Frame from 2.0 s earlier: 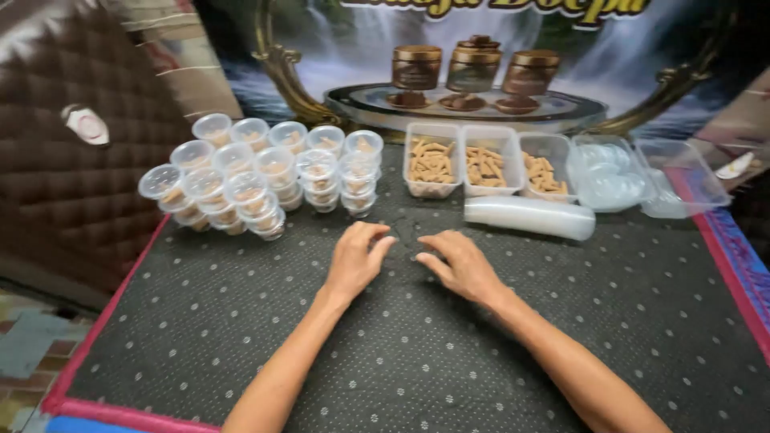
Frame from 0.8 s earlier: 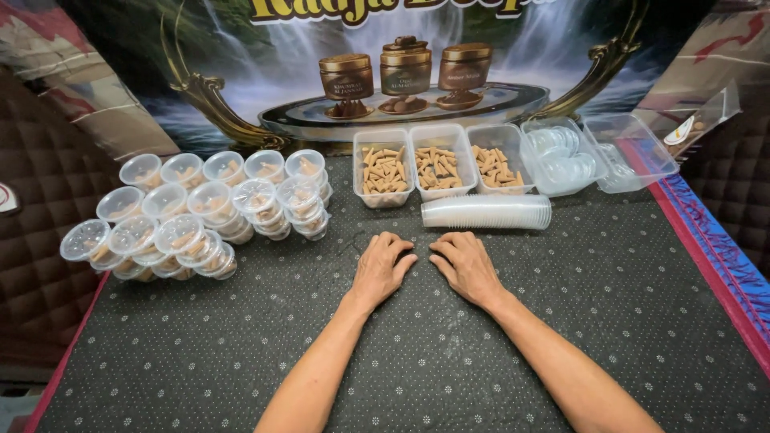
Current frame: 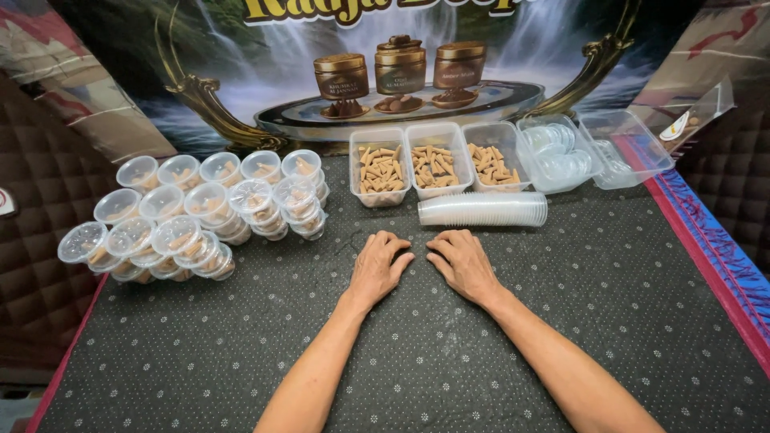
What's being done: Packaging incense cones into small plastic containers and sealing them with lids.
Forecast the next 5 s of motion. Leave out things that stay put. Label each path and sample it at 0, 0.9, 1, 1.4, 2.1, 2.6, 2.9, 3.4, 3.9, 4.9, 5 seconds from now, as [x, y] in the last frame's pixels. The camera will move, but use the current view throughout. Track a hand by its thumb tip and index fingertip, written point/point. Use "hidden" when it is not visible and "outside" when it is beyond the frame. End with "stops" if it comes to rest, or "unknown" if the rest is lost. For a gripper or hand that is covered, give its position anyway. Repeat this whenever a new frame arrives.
small clear plastic cup: [427, 212] [416, 214] [406, 217] [411, 229] [413, 239] stops
left hand: [411, 256]/[408, 246] [421, 228]/[414, 203] [411, 231]/[400, 206] [402, 245]/[394, 215] [417, 262]/[401, 223] [418, 264]/[403, 227] stops
right hand: [428, 256]/[429, 248] [430, 247]/[440, 209] [429, 247]/[440, 210] [423, 255]/[432, 219] [422, 258]/[427, 226] [422, 258]/[426, 227] [422, 258]/[425, 227] [456, 221]/[455, 200] [480, 176]/[481, 165] [429, 240]/[428, 235] [425, 241]/[426, 235]

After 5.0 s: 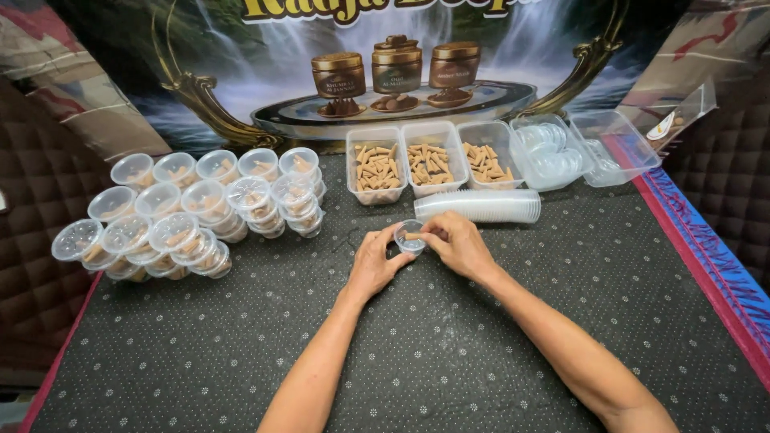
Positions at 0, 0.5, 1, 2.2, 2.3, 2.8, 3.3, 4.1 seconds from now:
brown incense cone: hidden hidden hidden hidden hidden hidden [468, 169] [413, 242]
right hand: [423, 238]/[424, 232] [421, 256]/[425, 220] [421, 255]/[424, 224] [485, 158]/[478, 141] [483, 170]/[479, 148] [487, 163]/[489, 157] [469, 171]/[468, 165] [429, 252]/[427, 217]

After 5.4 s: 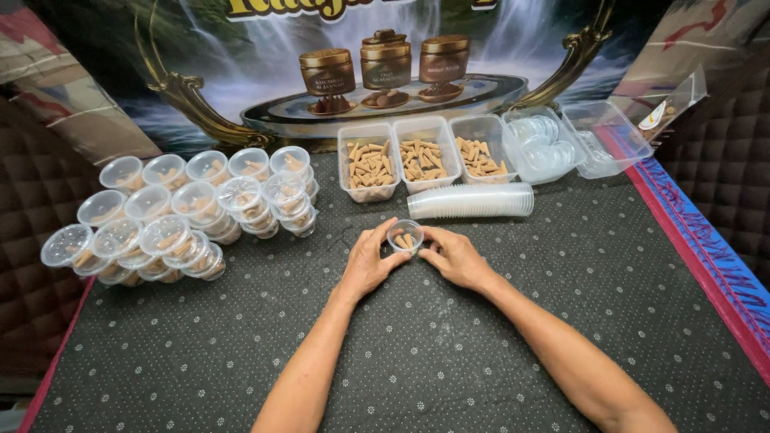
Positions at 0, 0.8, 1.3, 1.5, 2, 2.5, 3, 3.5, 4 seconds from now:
brown incense cone: hidden hidden hidden hidden [412, 221] [404, 239] stops
right hand: [419, 252]/[415, 230] [429, 157]/[429, 161] [429, 161]/[427, 162] [429, 156]/[425, 155] [409, 222]/[411, 212] [428, 234]/[421, 221] [415, 255]/[415, 229] stops

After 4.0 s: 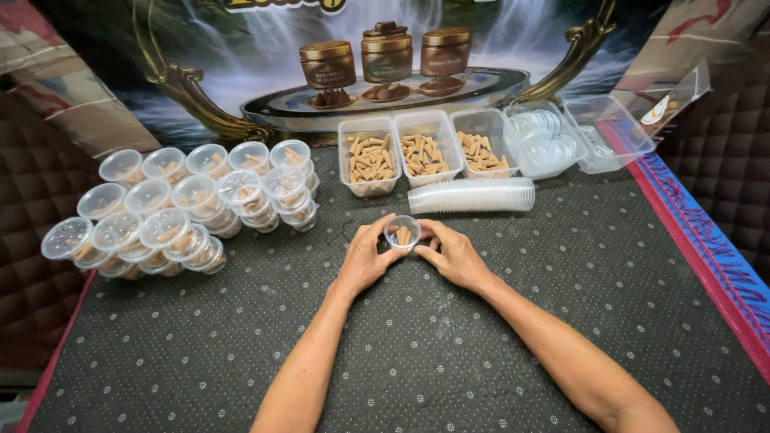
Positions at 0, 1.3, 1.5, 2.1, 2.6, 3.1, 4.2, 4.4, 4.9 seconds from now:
small clear plastic cup: [402, 233] [362, 223] [362, 224] [381, 230] [403, 239] stops
brown incense cone: hidden hidden hidden [396, 197] [406, 239] [406, 239] hidden hidden hidden
left hand: [407, 255]/[394, 216] [369, 241]/[349, 211] [370, 241]/[350, 211] [388, 251]/[373, 217] [408, 260]/[395, 230] [400, 254]/[394, 221] [406, 258]/[397, 227] stops
right hand: [415, 250]/[414, 224] [363, 176]/[361, 169] [363, 170]/[362, 167] [391, 203]/[396, 191] [416, 221]/[413, 215] [411, 254]/[416, 220] [412, 253]/[412, 227] [423, 250]/[418, 227] [542, 154]/[550, 146]

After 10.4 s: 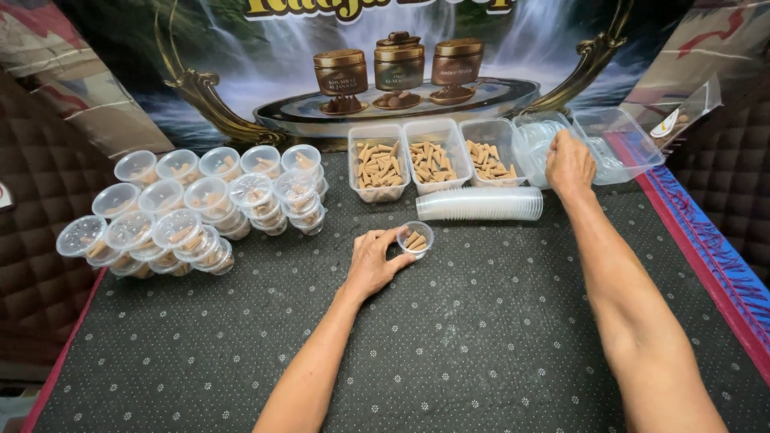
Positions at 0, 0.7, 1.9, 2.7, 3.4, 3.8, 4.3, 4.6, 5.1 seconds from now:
round clear plastic lid: hidden hidden [439, 225] [418, 232] [421, 233] [422, 234] [421, 249] [423, 242] [420, 252]
left hand: [413, 260]/[406, 231] [414, 259]/[405, 229] [410, 247]/[393, 207] [407, 234]/[408, 225] [411, 233]/[410, 219] [411, 234]/[410, 218] [415, 241]/[417, 227] [417, 240]/[417, 221] [418, 244]/[420, 228]
right hand: [552, 153]/[554, 148] [556, 154]/[553, 144] [442, 214]/[440, 203] [423, 235]/[418, 225] [431, 234]/[427, 230] [431, 232]/[428, 231] [420, 237]/[418, 235] [430, 241]/[431, 236] [414, 245]/[413, 245]

